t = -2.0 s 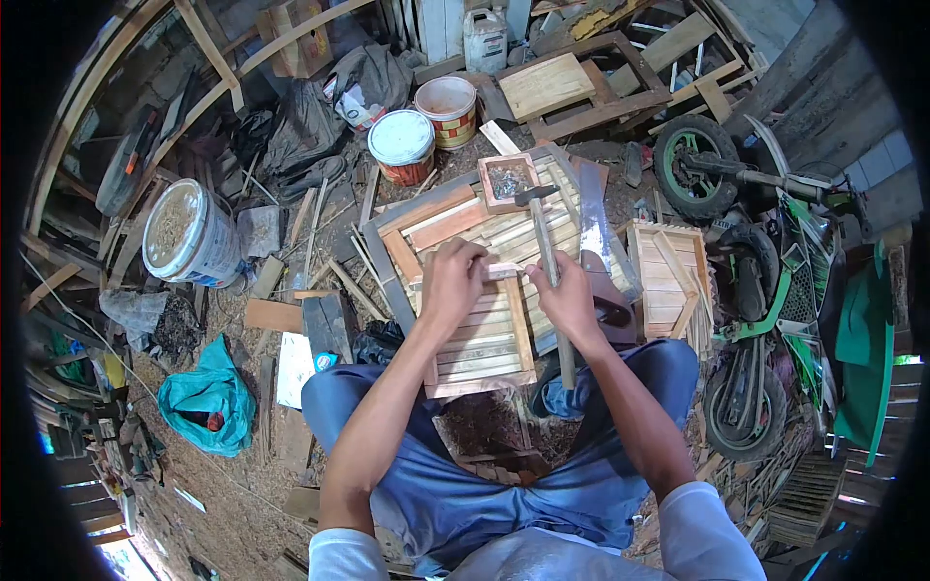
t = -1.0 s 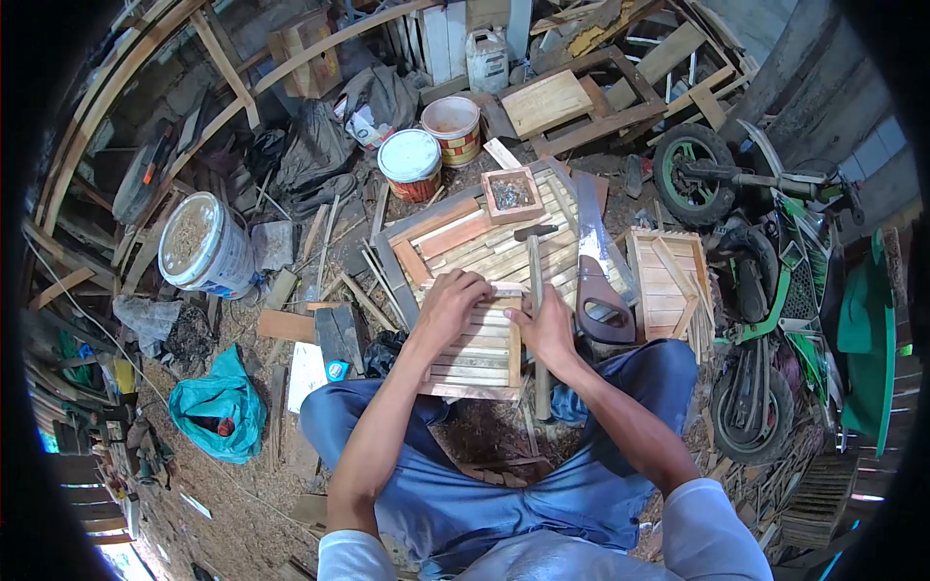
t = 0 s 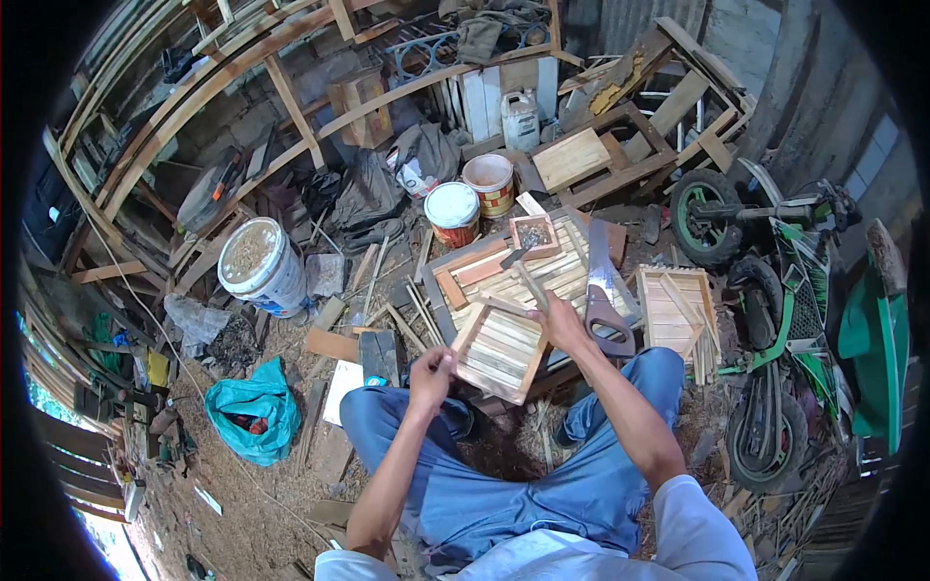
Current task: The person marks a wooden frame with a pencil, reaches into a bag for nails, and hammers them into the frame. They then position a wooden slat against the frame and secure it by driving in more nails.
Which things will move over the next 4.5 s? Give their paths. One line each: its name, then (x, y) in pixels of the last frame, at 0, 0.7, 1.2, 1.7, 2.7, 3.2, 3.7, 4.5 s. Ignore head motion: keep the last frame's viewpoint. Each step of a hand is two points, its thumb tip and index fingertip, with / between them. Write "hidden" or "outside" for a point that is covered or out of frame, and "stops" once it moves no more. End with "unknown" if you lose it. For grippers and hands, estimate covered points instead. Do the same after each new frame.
wooden-handled hammer: (543, 301) (572, 337) (567, 336) (573, 344) (571, 356) stops
short wooden slat: (511, 306) (544, 333) (543, 329) (542, 332) (542, 325) stops
left hand: (449, 356)/(453, 355) (498, 319)/(497, 313) (533, 326)/(536, 325) (537, 329)/(540, 330) (535, 322)/(540, 322) (529, 323)/(532, 319) (531, 323)/(534, 321) (536, 329)/(537, 324)
right hand: (529, 315)/(543, 298) (544, 347)/(561, 340) (545, 350)/(557, 339) (547, 357)/(557, 344) (549, 365)/(558, 354) stops

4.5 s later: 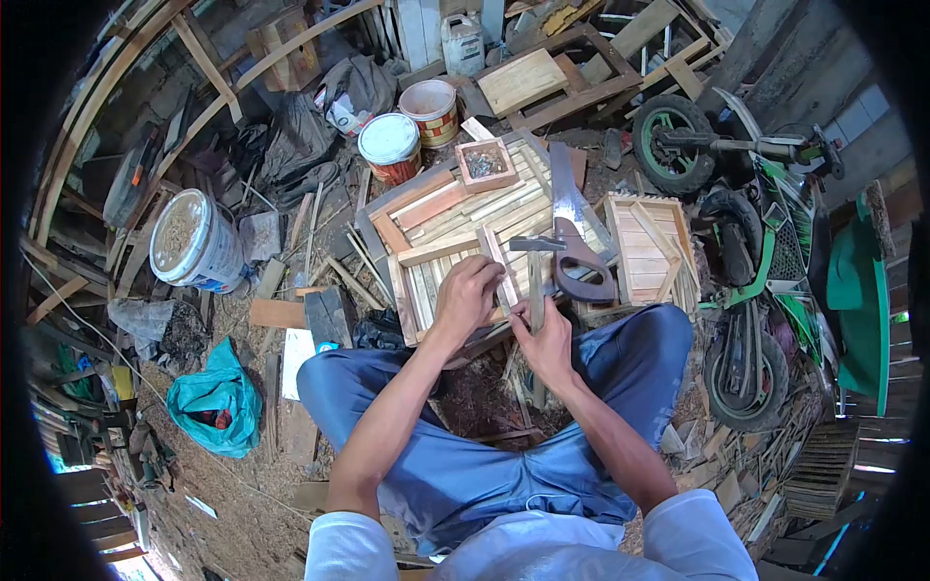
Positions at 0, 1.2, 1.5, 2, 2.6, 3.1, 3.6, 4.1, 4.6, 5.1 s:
wooden-handled hammer: (536, 305) (538, 308) (538, 307) (538, 307) (537, 308) (537, 309) (564, 315) (543, 358) (551, 347) (549, 350)
left hand: (498, 277)/(499, 271) (490, 287)/(500, 278) (492, 284)/(499, 276) (493, 283)/(496, 277) (500, 306)/(504, 302) stops
right hand: (515, 317)/(527, 308) (517, 317)/(526, 309) (516, 316)/(528, 309) (515, 317)/(527, 309) (515, 316)/(525, 308) (514, 316)/(526, 308) (545, 315)/(556, 317) (537, 364)/(549, 360) (540, 357)/(552, 351) (542, 356)/(552, 352)

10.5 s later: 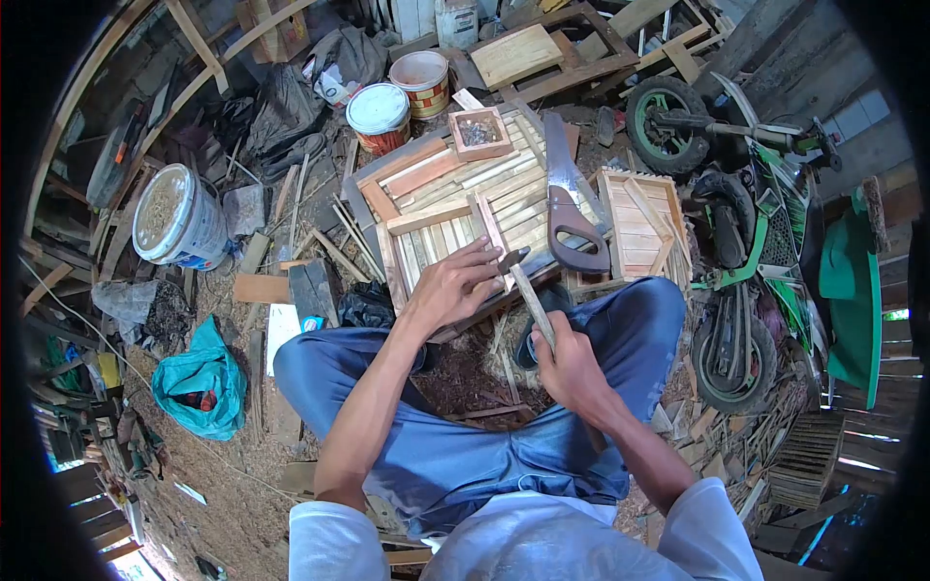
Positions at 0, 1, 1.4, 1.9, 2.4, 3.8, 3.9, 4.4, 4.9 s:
wooden-handled hammer: (545, 325) (539, 317) (551, 306) (542, 316) (539, 324) (543, 318) (549, 311) stops

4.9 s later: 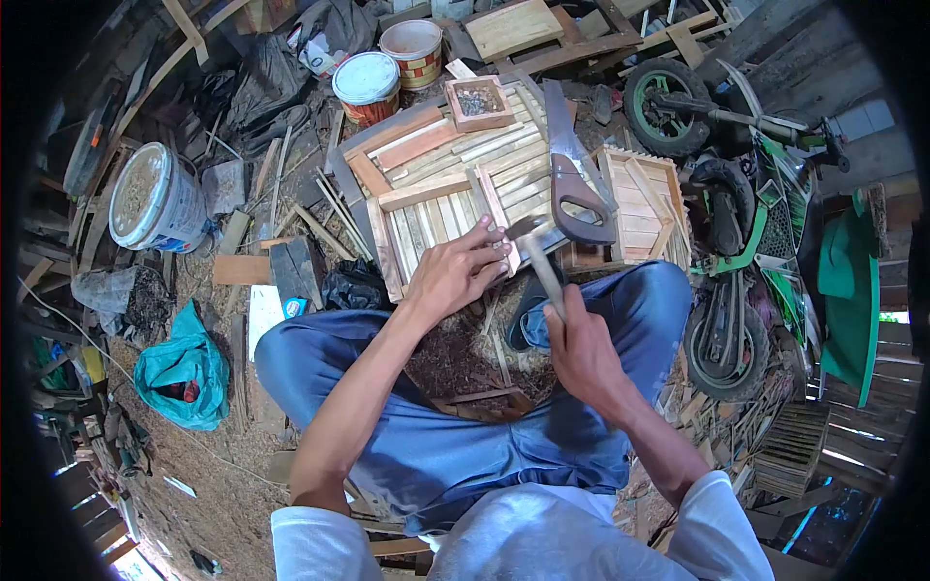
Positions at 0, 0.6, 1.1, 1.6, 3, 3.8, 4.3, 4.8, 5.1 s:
wooden-handled hammer: (557, 298) (573, 297) (561, 295) (550, 266) (536, 244) (537, 248) (533, 251) (528, 255) (532, 247)
left hand: (498, 269)/(497, 262) (500, 269)/(503, 252) (503, 271)/(495, 252) (501, 269)/(499, 242) (489, 225)/(480, 221) (495, 234)/(486, 246) stops
right hand: (546, 313)/(560, 308) (565, 313)/(581, 310) (554, 309)/(568, 309) (539, 279)/(546, 274) (511, 268)/(526, 246) (512, 266)/(530, 254) (505, 269)/(525, 248) stops

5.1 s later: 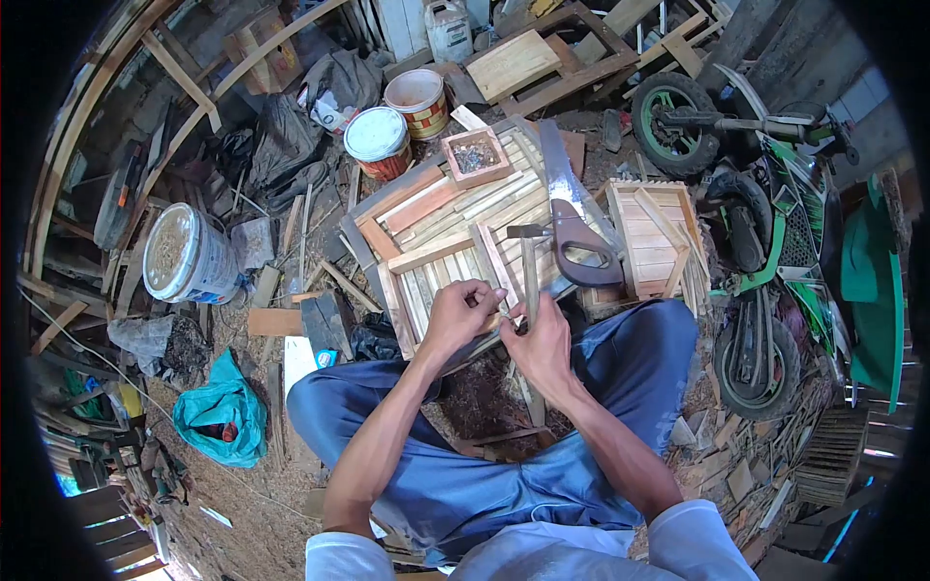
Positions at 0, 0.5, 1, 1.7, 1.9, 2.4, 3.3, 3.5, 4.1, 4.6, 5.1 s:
wooden-handled hammer: (532, 302) (533, 302) (540, 308) (539, 311) (539, 311) (539, 312) (554, 315) (563, 337) (549, 352) (549, 359) (551, 348)
right hand: (507, 321)/(525, 308) (504, 323)/(524, 306) (510, 320)/(527, 309) (510, 320)/(527, 312) (510, 321)/(528, 311) (513, 324)/(530, 310) (527, 318)/(542, 315) (550, 335)/(558, 340) (542, 366)/(554, 365) (542, 371)/(557, 369) (546, 361)/(561, 358)

